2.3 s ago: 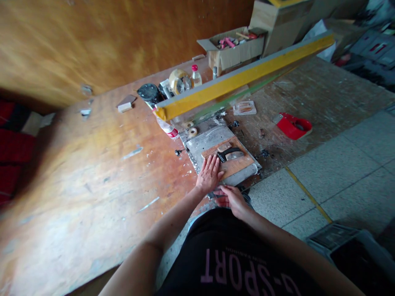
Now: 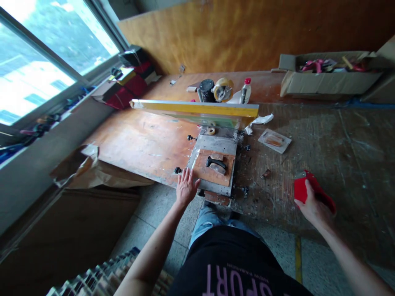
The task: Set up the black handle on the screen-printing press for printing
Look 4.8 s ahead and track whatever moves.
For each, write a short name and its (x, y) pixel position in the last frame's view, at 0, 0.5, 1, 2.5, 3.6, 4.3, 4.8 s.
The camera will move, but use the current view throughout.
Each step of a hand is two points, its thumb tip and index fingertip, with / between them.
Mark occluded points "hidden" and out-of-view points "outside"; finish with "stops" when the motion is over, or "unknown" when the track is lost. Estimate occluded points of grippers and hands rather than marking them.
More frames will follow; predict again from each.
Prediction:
red tape dispenser: (312, 192) (304, 195) (251, 204) (275, 218) (312, 200) stops
clear tape strip: hidden hidden hidden (205, 179) (179, 172) (201, 183) (187, 183)
left hand: (200, 180)/(194, 169) (204, 159)/(202, 151) (199, 181)/(204, 177) (179, 166)/(180, 169) (169, 165)/(167, 162) (183, 175)/(182, 174) (173, 175)/(174, 176)
right hand: (297, 196)/(310, 184) (294, 196)/(317, 183) (253, 215)/(251, 183) (281, 233)/(262, 195) (200, 201)/(196, 184) (221, 196)/(218, 190) (198, 180)/(185, 178)

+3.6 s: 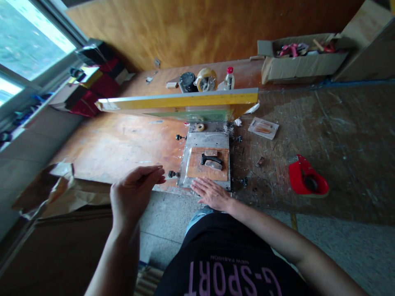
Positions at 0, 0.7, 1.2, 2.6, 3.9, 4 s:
clear tape strip: (175, 178) (199, 184) (183, 191) (201, 176) stops
left hand: (162, 172)/(159, 169) (181, 180)/(179, 179) (170, 185)/(171, 184) (186, 176)/(186, 172) stops
right hand: (202, 202)/(194, 185) (223, 193)/(218, 187) (198, 182)/(182, 182) (221, 176)/(218, 172) (222, 177)/(225, 168) (223, 177)/(226, 169)

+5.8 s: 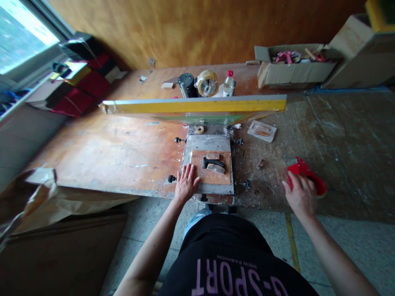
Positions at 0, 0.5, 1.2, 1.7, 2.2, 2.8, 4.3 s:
red tape dispenser: (305, 178) (296, 178) (262, 210) (280, 205) (283, 203) (284, 214) (302, 189)
clear tape strip: hidden hidden hidden (213, 177) (217, 175) (217, 173) (257, 188)
left hand: (199, 179)/(193, 166) (198, 172)/(195, 163) (233, 183)/(230, 187) (183, 159)/(182, 162) (186, 158)/(185, 159) (190, 154)/(188, 155) (273, 172)/(260, 173)
right hand: (282, 184)/(287, 173) (291, 181)/(302, 165) (275, 231)/(256, 190) (293, 221)/(272, 187) (291, 220)/(277, 188) (297, 231)/(279, 197) (261, 203)/(251, 177)

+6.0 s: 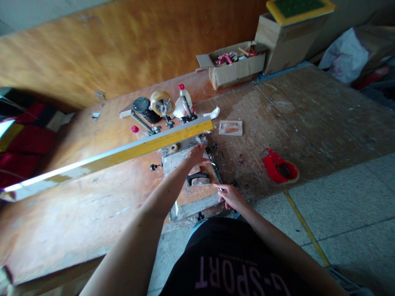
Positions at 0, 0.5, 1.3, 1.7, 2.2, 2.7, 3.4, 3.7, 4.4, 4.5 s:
yellow-edged printing screen frame: (150, 148) (150, 148) (150, 148) (150, 148) (150, 148) (150, 148) (150, 148) (150, 148) (160, 189) (173, 185)
clear tape strip: (214, 169) (215, 170) (213, 171) (213, 172) (216, 178) (217, 179) (214, 174) stops
left hand: (208, 161)/(206, 148) (207, 157)/(205, 147) (208, 156)/(206, 147) (209, 155)/(207, 147) (214, 167)/(212, 168) (214, 168)/(211, 169) (182, 175)/(179, 165) (180, 187)/(175, 177) (124, 191)/(145, 185) (153, 198)/(157, 188)
right hand: (220, 192)/(215, 184) (223, 192)/(218, 187) (214, 192)/(214, 179) (220, 202)/(218, 190) (224, 205)/(218, 192) (226, 204)/(220, 195) (213, 187)/(210, 173) (212, 186)/(209, 172) unknown

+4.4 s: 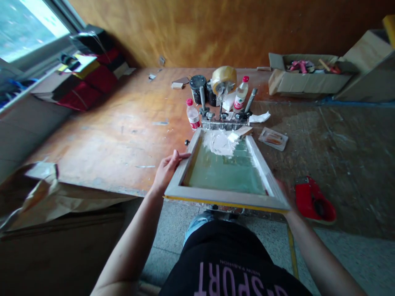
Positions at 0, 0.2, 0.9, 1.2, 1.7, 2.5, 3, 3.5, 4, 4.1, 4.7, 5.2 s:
yellow-edged printing screen frame: (223, 166) (221, 168) (219, 163) (219, 162) (219, 163) (220, 164) (224, 146) (224, 128) stops
left hand: (179, 152)/(190, 155) (191, 170)/(191, 163) (194, 172)/(194, 167) (195, 172)/(195, 168) (194, 172)/(195, 170) (194, 172)/(194, 168) (171, 135)/(185, 132) (190, 143)/(195, 138) (207, 158)/(209, 155) stops

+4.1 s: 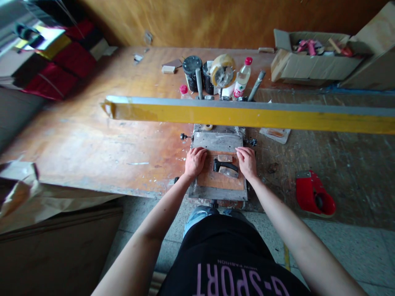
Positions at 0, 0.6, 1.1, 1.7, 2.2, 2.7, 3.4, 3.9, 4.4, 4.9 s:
right hand: (238, 152)/(234, 150) (237, 152)/(234, 153) (236, 152)/(234, 154) (233, 149)/(228, 152) (233, 149)/(228, 153) (232, 148)/(228, 153) (227, 147)/(223, 152) (229, 149)/(225, 153) stops

